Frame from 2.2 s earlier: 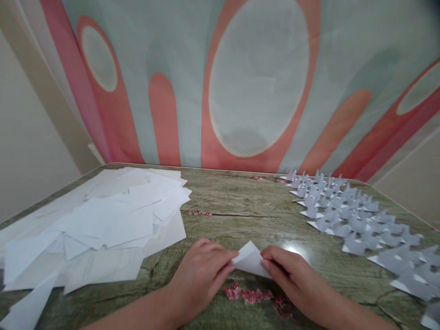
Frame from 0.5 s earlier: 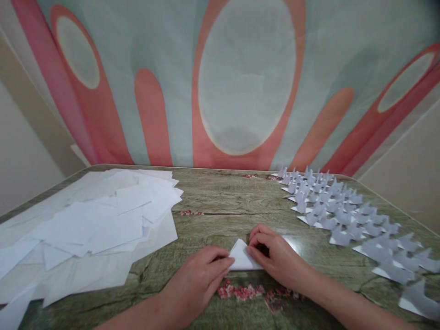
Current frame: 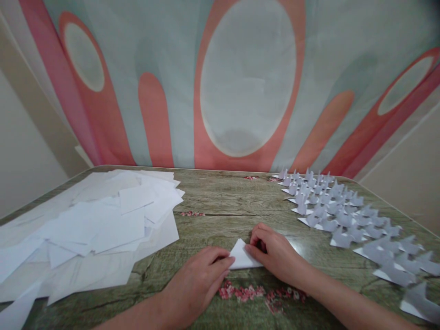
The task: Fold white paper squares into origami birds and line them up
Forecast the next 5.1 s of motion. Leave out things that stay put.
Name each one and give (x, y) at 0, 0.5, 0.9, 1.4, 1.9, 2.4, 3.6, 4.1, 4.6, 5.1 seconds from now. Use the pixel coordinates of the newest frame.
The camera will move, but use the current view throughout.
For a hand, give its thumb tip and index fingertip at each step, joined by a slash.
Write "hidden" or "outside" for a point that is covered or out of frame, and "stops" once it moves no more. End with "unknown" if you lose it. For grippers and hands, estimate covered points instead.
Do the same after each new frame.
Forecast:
left hand: (224, 272)/(239, 264) (226, 274)/(237, 265) (228, 275)/(236, 269) (226, 275)/(238, 266) (227, 274)/(240, 265) (228, 275)/(241, 265) (241, 298)/(243, 264) (244, 308)/(243, 264) stops
right hand: (250, 247)/(254, 252) (249, 246)/(254, 252) (248, 246)/(252, 252) (248, 245)/(253, 251) (248, 245)/(253, 251) (248, 245)/(252, 245) (251, 298)/(241, 271) (248, 296)/(240, 271) (256, 294)/(260, 273) (266, 286)/(271, 271)

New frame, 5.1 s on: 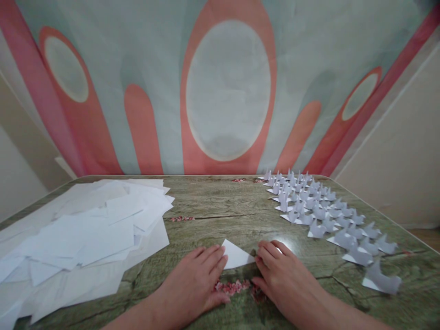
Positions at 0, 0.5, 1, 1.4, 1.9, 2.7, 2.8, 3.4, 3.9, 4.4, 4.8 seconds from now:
white folded paper triangle: (233, 256) (230, 254) (229, 253) (224, 247) (225, 220) (221, 224) stops
white origami bird: (291, 215) (291, 215) (291, 215) (291, 215) (282, 221) (262, 232) (256, 239) (254, 237) (256, 236) (249, 243) (259, 247)
left hand: (229, 302)/(230, 262) (227, 306)/(232, 265) (214, 312)/(226, 271) (205, 293)/(214, 264) (241, 249)/(245, 240) (251, 249)/(256, 248) (252, 248)/(255, 252) (251, 245)/(248, 255) (249, 246)/(250, 244) (245, 247)/(247, 237) (244, 244)/(245, 234)
right hand: (252, 281)/(256, 266) (243, 283)/(234, 266) (242, 280)/(235, 265) (240, 274)/(231, 256) (266, 216)/(259, 210) (265, 232)/(270, 229) (258, 241)/(264, 236) (256, 241)/(268, 240) (260, 238)/(267, 239) (256, 246)/(252, 238) (266, 249)/(257, 239)

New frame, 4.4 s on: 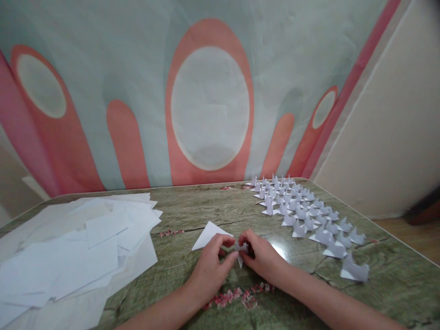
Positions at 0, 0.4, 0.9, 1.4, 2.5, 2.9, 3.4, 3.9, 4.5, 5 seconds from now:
white folded paper triangle: (208, 235) (208, 235) (208, 235) (208, 235) (210, 236) (210, 236) (218, 244) (221, 249) (225, 246) (218, 237)
white origami bird: (239, 251) (249, 254) (258, 246) (274, 216) (275, 222) stops
left hand: (235, 255)/(237, 245) (234, 253)/(235, 243) (232, 252)/(234, 243) (231, 255)/(235, 245) (207, 245)/(206, 231) (204, 246)/(207, 230) (211, 249)/(212, 231) (217, 259)/(216, 235) (218, 255)/(214, 233) (213, 245)/(209, 230)
right hand: (246, 254)/(242, 246) (255, 256)/(247, 247) (266, 244)/(260, 235) (277, 219)/(276, 211) (238, 239)/(235, 235) (217, 240)/(218, 226) (225, 245)/(229, 252) (227, 250)/(230, 258) (225, 259)/(224, 260) (231, 247)/(236, 256)

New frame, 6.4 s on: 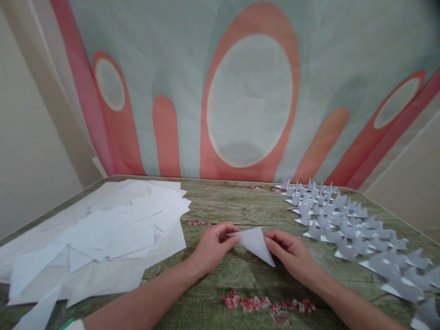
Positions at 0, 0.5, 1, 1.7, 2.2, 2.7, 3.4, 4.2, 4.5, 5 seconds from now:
white folded paper triangle: (254, 243) (257, 245) (254, 248) (252, 249) (249, 249) stops
left hand: (241, 240)/(241, 235) (246, 255)/(249, 244) (249, 266)/(256, 261) (248, 268)/(253, 262) (244, 264)/(253, 261) (240, 257)/(239, 266) (238, 256)/(248, 243) (242, 259)/(251, 252) (242, 261)/(250, 252) (244, 263)/(249, 252)
right hand: (266, 240)/(262, 248) (265, 240)/(263, 250) (263, 241)/(265, 250) (267, 267)/(254, 242) (268, 263)/(251, 254) (264, 256)/(262, 263) (257, 240)/(260, 249) (257, 245)/(261, 251) stops

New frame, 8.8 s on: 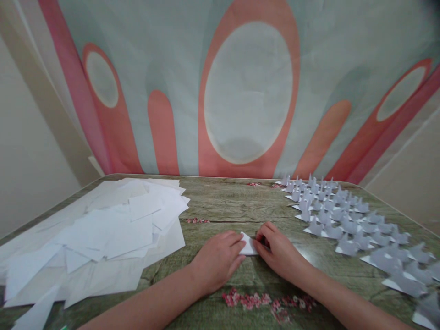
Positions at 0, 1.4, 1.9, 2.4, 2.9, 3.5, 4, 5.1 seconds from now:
left hand: (245, 259)/(249, 247) (252, 275)/(247, 245) (254, 278)/(248, 245) (253, 278)/(248, 246) (253, 274)/(249, 254) (246, 288)/(236, 258) (236, 285)/(229, 264) (237, 262)/(242, 259)
right hand: (258, 242)/(258, 245) (255, 266)/(246, 252) (265, 270)/(257, 253) (268, 259)/(259, 251) (260, 261)/(249, 254) (259, 260)/(249, 254) (275, 264)/(266, 256) (258, 268)/(250, 267)

